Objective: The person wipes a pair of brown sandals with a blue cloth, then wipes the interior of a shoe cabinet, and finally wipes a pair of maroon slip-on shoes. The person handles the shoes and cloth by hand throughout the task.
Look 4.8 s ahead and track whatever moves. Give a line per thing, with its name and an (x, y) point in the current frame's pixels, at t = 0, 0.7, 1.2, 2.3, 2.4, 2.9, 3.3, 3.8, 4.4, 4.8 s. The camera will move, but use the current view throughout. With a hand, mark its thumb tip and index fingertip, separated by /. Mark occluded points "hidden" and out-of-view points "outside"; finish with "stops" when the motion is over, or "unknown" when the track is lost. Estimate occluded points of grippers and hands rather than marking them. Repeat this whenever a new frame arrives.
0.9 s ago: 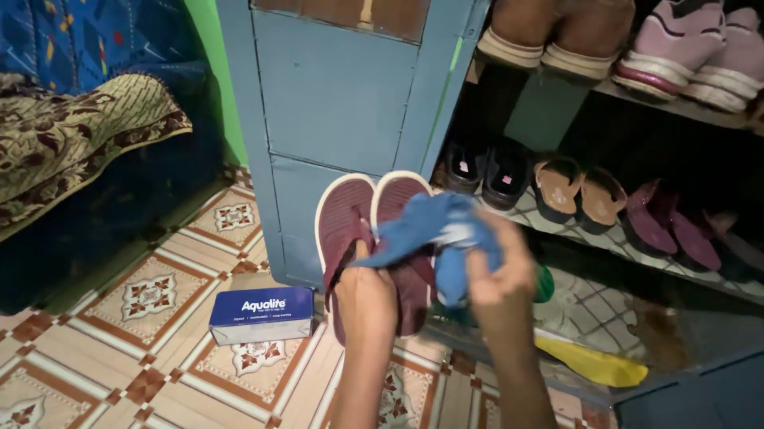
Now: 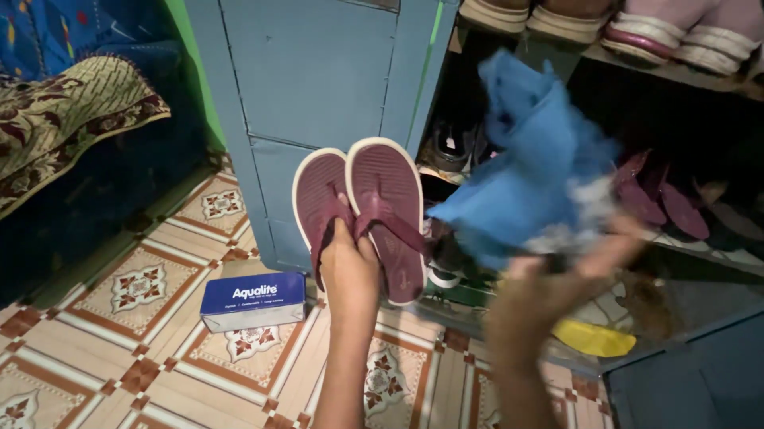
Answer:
pair of maroon flip-flops: (361, 219) (387, 224) (368, 258) (424, 247) (388, 258) (398, 244) (392, 238) (384, 238) (380, 234) (360, 214)
blue cloth: (535, 169) (545, 157) (430, 224) (405, 235) (431, 210) (417, 231) (405, 231) (419, 219) (439, 239) (399, 280)
left hand: (359, 238)/(341, 221) (386, 246)/(389, 233) (436, 259)/(432, 229) (431, 272)/(445, 260) (434, 272)/(438, 260) (419, 278)/(413, 275) (414, 272)/(410, 267) (385, 252)/(388, 236) (373, 251)/(370, 240) (367, 240)/(368, 240)
right hand: (508, 239)/(539, 216) (508, 215)/(543, 179) (437, 253)/(417, 223) (440, 251)/(419, 224) (477, 214)/(462, 182) (431, 243)/(412, 219) (433, 247)/(409, 221) (460, 241)/(439, 208) (463, 239)/(456, 226) (404, 291)/(416, 263)

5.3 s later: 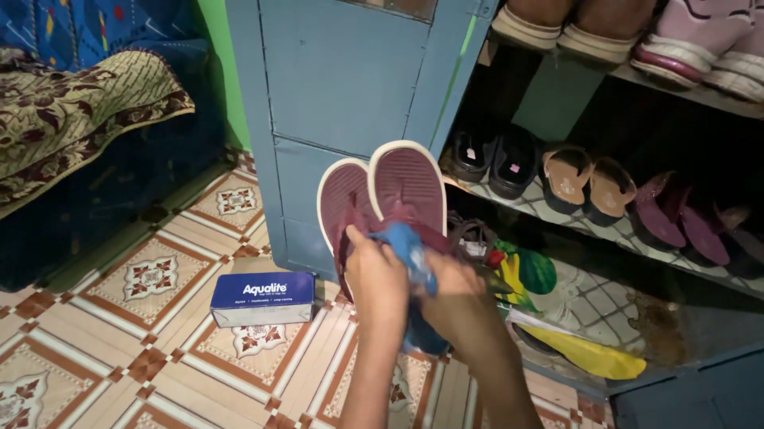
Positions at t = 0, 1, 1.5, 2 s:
pair of maroon flip-flops: (384, 219) (360, 206) (405, 240) (396, 252)
blue cloth: (413, 274) (411, 307) (635, 189) (511, 223)
left hand: (389, 242)/(381, 236) (359, 236)/(332, 236) (391, 252)/(375, 233) (387, 261)/(378, 238)
right hand: (421, 284)/(425, 251) (408, 298)/(405, 296) (595, 238)/(630, 236) (559, 250)/(584, 221)

